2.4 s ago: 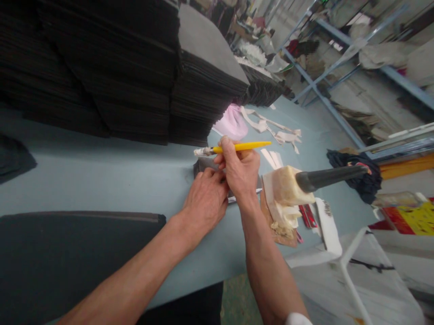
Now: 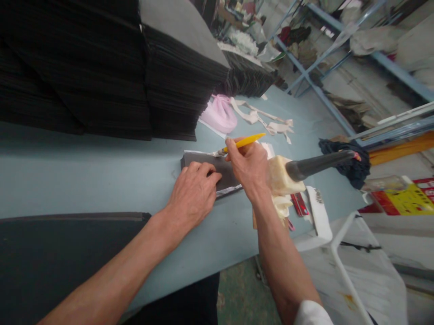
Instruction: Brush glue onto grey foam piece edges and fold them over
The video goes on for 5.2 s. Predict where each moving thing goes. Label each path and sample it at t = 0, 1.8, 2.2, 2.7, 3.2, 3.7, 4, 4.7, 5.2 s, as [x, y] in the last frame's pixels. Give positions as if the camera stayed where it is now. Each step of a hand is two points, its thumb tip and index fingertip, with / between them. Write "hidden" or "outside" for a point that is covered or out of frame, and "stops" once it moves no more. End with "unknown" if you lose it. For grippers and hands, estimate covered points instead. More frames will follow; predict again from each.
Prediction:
yellow-handled glue brush: [239, 144] [257, 142] [253, 144] [261, 146] [268, 148] [310, 195] [309, 222] [285, 239] [283, 237]
left hand: [212, 185]/[219, 180] [211, 184]/[218, 178] [211, 182]/[218, 176] [213, 181]/[218, 176] [213, 180]/[218, 175] [215, 197]/[215, 174] [214, 198]/[213, 175] [222, 199]/[212, 177] [211, 194]/[215, 180]
right hand: [228, 138]/[227, 152] [246, 136]/[243, 151] [240, 136]/[235, 150] unknown

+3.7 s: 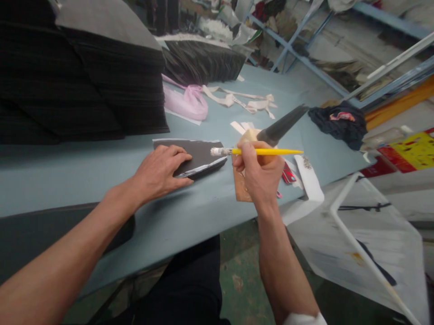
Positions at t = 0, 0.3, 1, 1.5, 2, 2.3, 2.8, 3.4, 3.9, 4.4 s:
yellow-handled glue brush: [256, 152] [263, 177] [250, 199] [251, 199] [263, 203] [276, 213] [287, 228] [176, 242] [154, 255] [158, 249]
tapered grey foam piece: [193, 155] [193, 155] [193, 155] [193, 151] [195, 149] [189, 135] [83, 166] outside outside outside
left hand: [191, 179]/[191, 159] [188, 178]/[188, 161] [190, 176]/[187, 162] [180, 174]/[186, 163] [170, 165]/[174, 162] [159, 146]/[162, 147] [1, 209]/outside unknown
right hand: [243, 139]/[237, 152] [250, 168]/[245, 175] [239, 189]/[235, 196] [241, 189]/[236, 196] [254, 191]/[247, 195] [268, 201]/[261, 202] [275, 217]/[276, 210] [151, 240]/[143, 248] [131, 260]/[123, 268] [138, 254]/[132, 263]

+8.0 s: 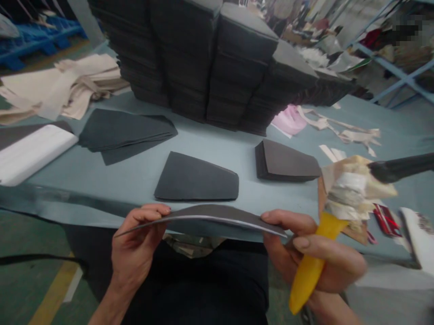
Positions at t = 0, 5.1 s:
tapered grey foam piece: [202, 218] [194, 175]
left hand: [163, 220]/[159, 222] [166, 166]/[164, 160]

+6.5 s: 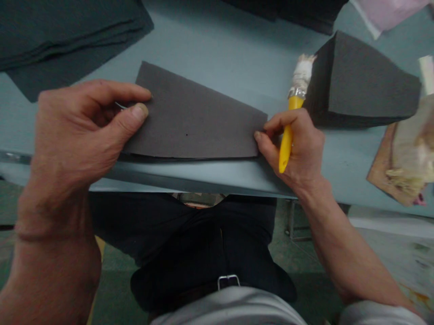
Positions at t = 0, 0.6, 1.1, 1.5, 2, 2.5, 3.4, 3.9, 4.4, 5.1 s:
left hand: [144, 111]/[142, 92] [148, 102]/[145, 88] [144, 108]/[149, 93] [134, 103]/[142, 91] [135, 111]/[142, 91] [136, 112]/[146, 94] [142, 120]/[148, 96] [154, 123]/[152, 98] [166, 132]/[154, 98] [164, 137]/[152, 96]

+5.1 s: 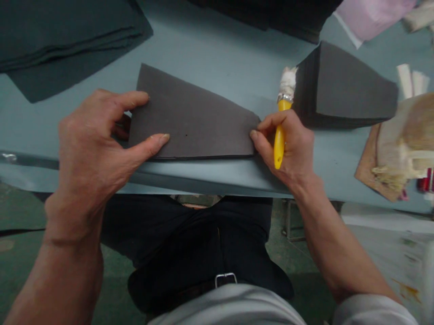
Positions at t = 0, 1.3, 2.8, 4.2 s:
yellow-handled glue brush: [283, 116] [273, 106] stops
left hand: [162, 137]/[150, 98] [165, 143]/[147, 99] [147, 119]/[150, 107] [145, 122]/[148, 104]
right hand: [251, 135]/[258, 134] [222, 145]/[233, 126] stops

